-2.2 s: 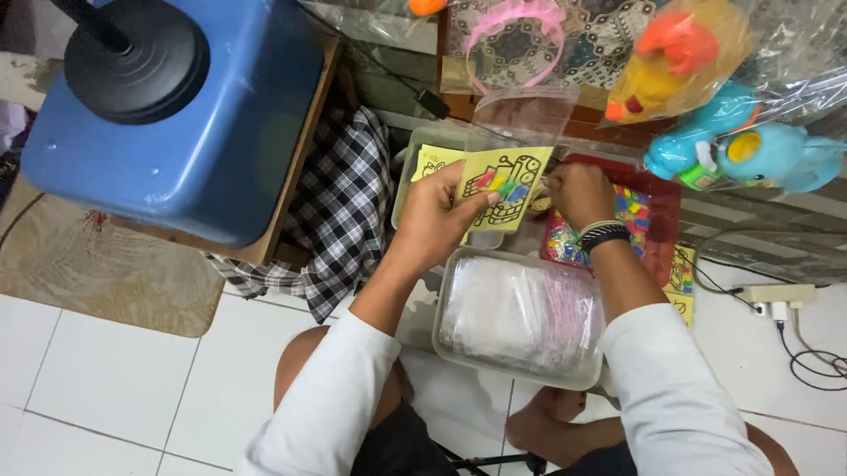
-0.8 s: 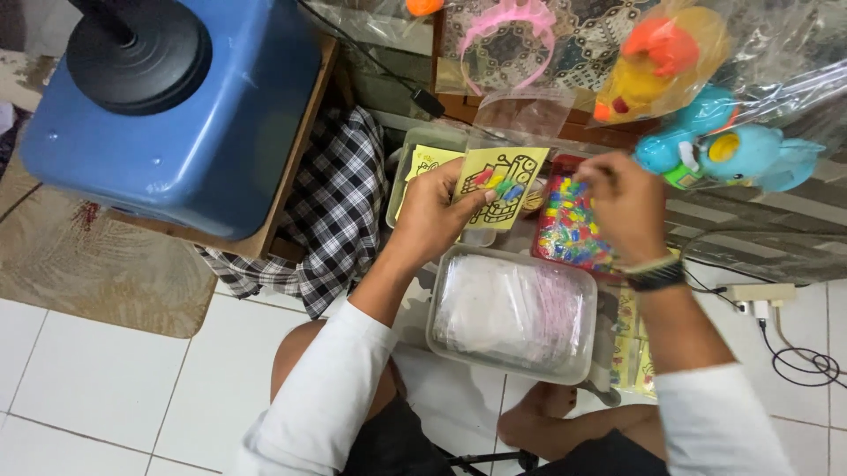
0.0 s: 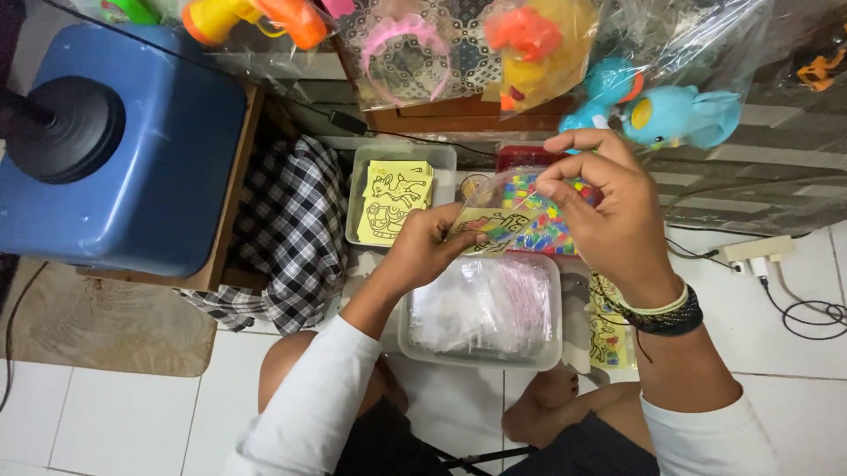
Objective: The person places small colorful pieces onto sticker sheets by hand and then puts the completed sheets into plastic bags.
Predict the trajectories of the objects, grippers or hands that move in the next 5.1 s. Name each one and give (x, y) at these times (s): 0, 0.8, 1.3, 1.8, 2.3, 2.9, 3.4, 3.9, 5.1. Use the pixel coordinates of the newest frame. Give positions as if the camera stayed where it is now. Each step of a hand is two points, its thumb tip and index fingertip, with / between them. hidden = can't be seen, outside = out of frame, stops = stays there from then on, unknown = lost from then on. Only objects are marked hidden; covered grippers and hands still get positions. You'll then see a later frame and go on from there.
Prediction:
bagged yellow ship sheet with colorful pieces: (490, 227) (494, 231) (494, 233) (483, 232) (484, 234) (475, 225) (473, 229) (471, 224) (499, 217)
left hand: (479, 239)/(475, 238) (482, 243)/(489, 226) (487, 244)/(492, 213) (484, 216)/(487, 194) (459, 205)/(432, 137) (459, 207)/(465, 191) (460, 212)/(467, 196) (455, 213)/(460, 200) (474, 216)/(469, 200)
right hand: (542, 189)/(542, 187) (534, 196)/(517, 177) (517, 220)/(517, 213) (510, 206)/(509, 201) (526, 187)/(512, 205) (512, 211)/(530, 156) (506, 214)/(508, 198) (503, 210)/(504, 205) (524, 200)/(539, 190)

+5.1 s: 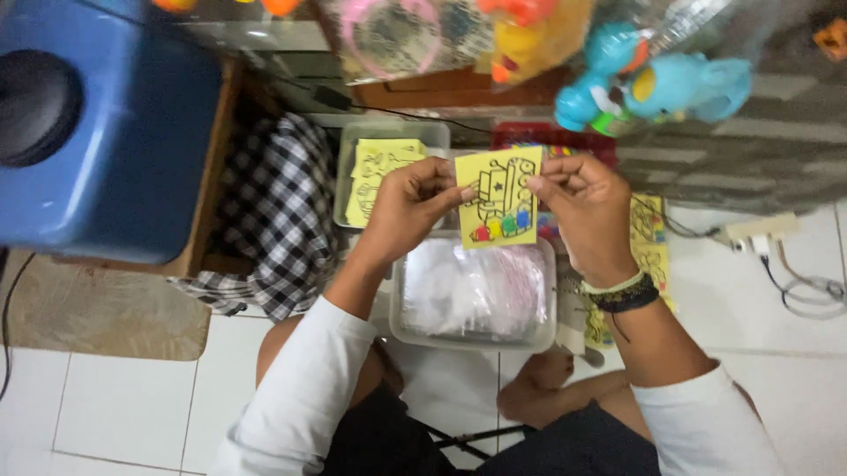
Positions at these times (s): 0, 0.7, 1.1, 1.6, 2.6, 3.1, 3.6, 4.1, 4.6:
bagged yellow ship sheet with colorful pieces: (499, 197) (728, 262) (636, 305) (617, 308) (607, 326) stops
clear plastic zip bag: hidden hidden hidden hidden hidden hidden (461, 279) (474, 266) (507, 241)
left hand: (472, 196)/(467, 179) (467, 210)/(469, 197) (453, 213)/(458, 201) (451, 217)/(455, 205) (447, 291)/(454, 267) (457, 286)/(446, 255) (451, 280)/(451, 273) (471, 284)/(449, 240) (490, 264)/(496, 250)
right hand: (525, 178)/(541, 167) (733, 263)/(743, 261) (642, 306)/(645, 302) (626, 307)/(635, 297) (718, 190)/(728, 170) (535, 247)/(532, 239) (538, 245)/(537, 232) (510, 254)/(509, 249) (525, 226)/(528, 200)

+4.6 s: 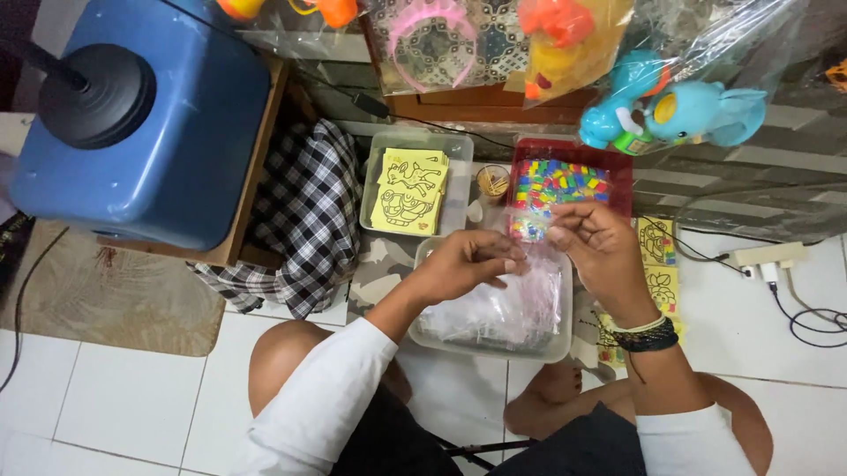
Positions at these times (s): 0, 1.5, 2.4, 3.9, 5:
yellow deer sticker sheet: (413, 172) (413, 172) (435, 200) (541, 205) (479, 221)
clear plastic zip bag: (532, 245) (345, 134) (364, 129) (518, 223) (493, 206)
left hand: (515, 265)/(520, 253) (342, 168)/(339, 153) (364, 165)/(361, 149) (497, 250)/(499, 232) (475, 227)/(460, 224)
right hand: (550, 231)/(553, 207) (411, 194)/(417, 160) (456, 206)/(462, 203) (575, 201)/(590, 170) (580, 193)/(575, 180)

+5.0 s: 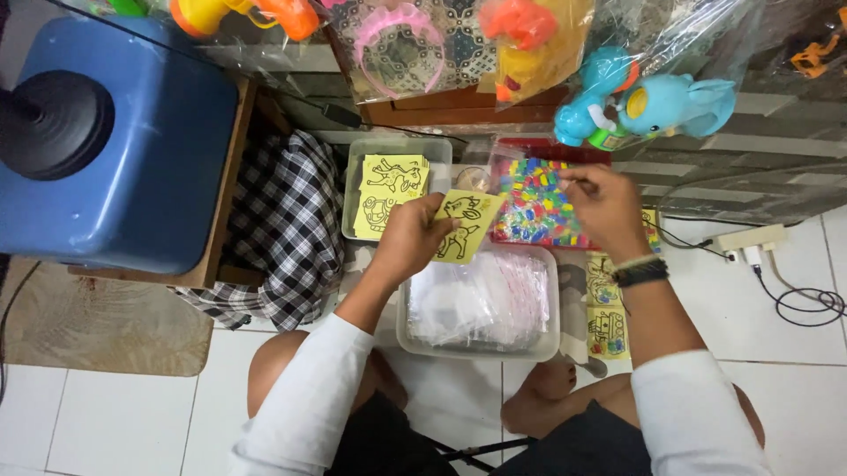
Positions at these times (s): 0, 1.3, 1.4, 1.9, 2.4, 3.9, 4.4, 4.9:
yellow deer sticker sheet: (466, 225) (476, 226) (486, 226) (480, 230) (397, 193) (474, 217) (467, 218) (457, 227)
clear plastic zip bag: (479, 209) (494, 205) (501, 206) (493, 216) (422, 165) (494, 200) (493, 199) (500, 201)
strip of small colorful packets: hidden (569, 160) (556, 169) (534, 204) (440, 199) (495, 232) (501, 229) (501, 235)
left hand: (462, 230)/(447, 228) (463, 226)/(445, 236) (465, 228)/(445, 237) (470, 233)/(459, 237) (414, 195)/(406, 201) (465, 225)/(460, 220) (470, 224)/(461, 228) (472, 227)/(463, 232)
right hand: (564, 190)/(559, 178) (569, 164)/(566, 152) (559, 172)/(551, 161) (515, 208)/(503, 177) (493, 188)/(498, 173) (522, 175)/(531, 160) (517, 174)/(509, 157) (574, 177)/(572, 159)

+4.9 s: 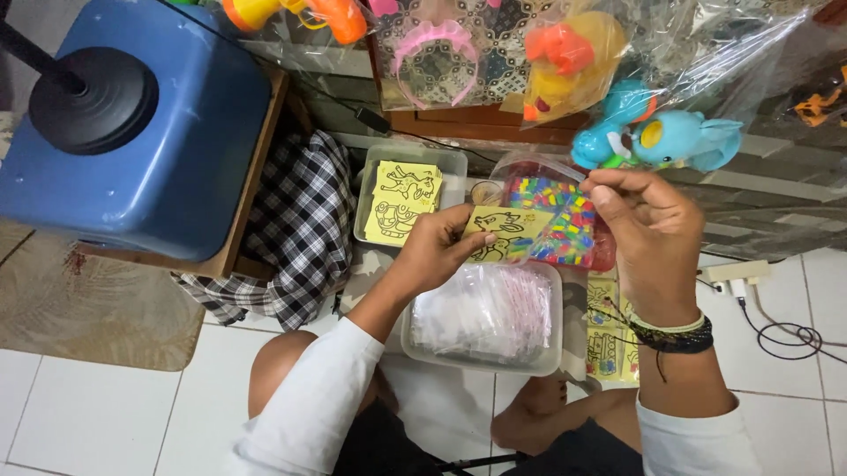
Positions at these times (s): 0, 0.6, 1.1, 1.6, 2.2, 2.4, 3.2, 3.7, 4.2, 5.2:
yellow deer sticker sheet: (506, 234) (447, 194) (443, 194) (435, 193) (438, 194) (439, 194) (525, 231) (519, 233) (520, 232) (511, 242)
clear plastic zip bag: (523, 214) (449, 168) (450, 166) (441, 164) (443, 165) (447, 166) (536, 211) (530, 214) (532, 208) (523, 226)
strip of small colorful packets: (521, 247) (468, 203) (461, 203) (454, 203) (456, 204) (458, 204) (540, 242) (536, 245) (537, 244) (529, 254)
thin wooden toothpick: hidden hidden hidden hidden hidden hidden (574, 185) (549, 200) hidden hidden
left hand: (491, 238)/(482, 242) (439, 199)/(434, 194) (424, 202)/(423, 191) (420, 200)/(419, 189) (417, 202)/(417, 191) (425, 202)/(424, 194) (506, 234)/(497, 234) (504, 237)/(490, 241) (504, 236)/(497, 240) (510, 227)/(517, 215)
right hand: (598, 197)/(597, 179) (509, 210)/(503, 212) (454, 245)/(464, 208) (453, 243)/(459, 214) (464, 249)/(457, 239) (506, 246)/(500, 236) (573, 193)/(565, 165) (559, 202)/(549, 177) (574, 188)/(569, 164) (543, 217)/(546, 210)

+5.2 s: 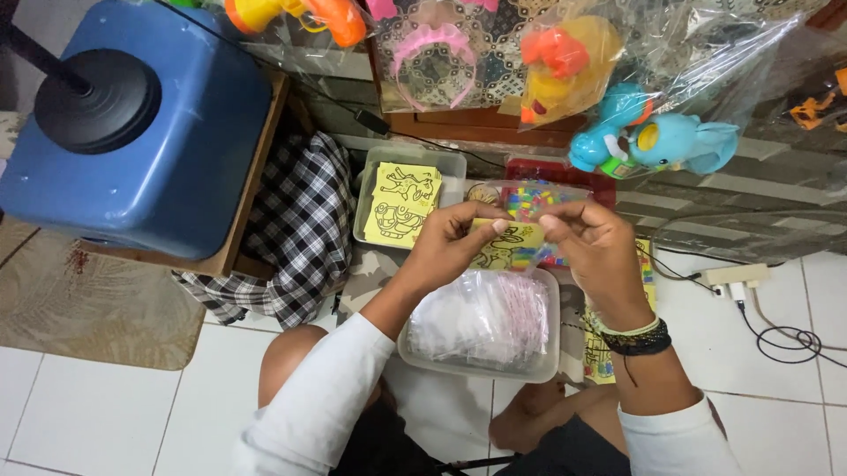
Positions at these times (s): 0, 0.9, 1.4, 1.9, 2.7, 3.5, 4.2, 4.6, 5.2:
yellow deer sticker sheet: (507, 245) (525, 251) (508, 243) (509, 239) (508, 247) (581, 231) (635, 296) (621, 303) (659, 308)
clear plastic zip bag: (519, 229) (540, 231) (516, 220) (514, 222) (508, 246) (582, 230) (635, 296) (621, 303) (659, 308)
strip of small colorful packets: (524, 257) (541, 264) (530, 254) (530, 250) (527, 262) (611, 253) (651, 308) (638, 313) (675, 316)
left hand: (505, 230)/(512, 218) (522, 243)/(532, 216) (502, 227)/(511, 211) (495, 226)/(507, 212) (486, 238)/(488, 230) (497, 230)/(501, 215) (463, 229)/(465, 218) (445, 226)/(447, 217) (442, 235)/(446, 222)
right hand: (538, 221)/(541, 214) (575, 208)/(562, 228) (537, 234)/(545, 209) (538, 235)/(542, 219) (550, 228)/(549, 223) (626, 231)/(636, 212) (660, 291)/(666, 286) (648, 299)/(647, 293) (708, 241)/(709, 238)

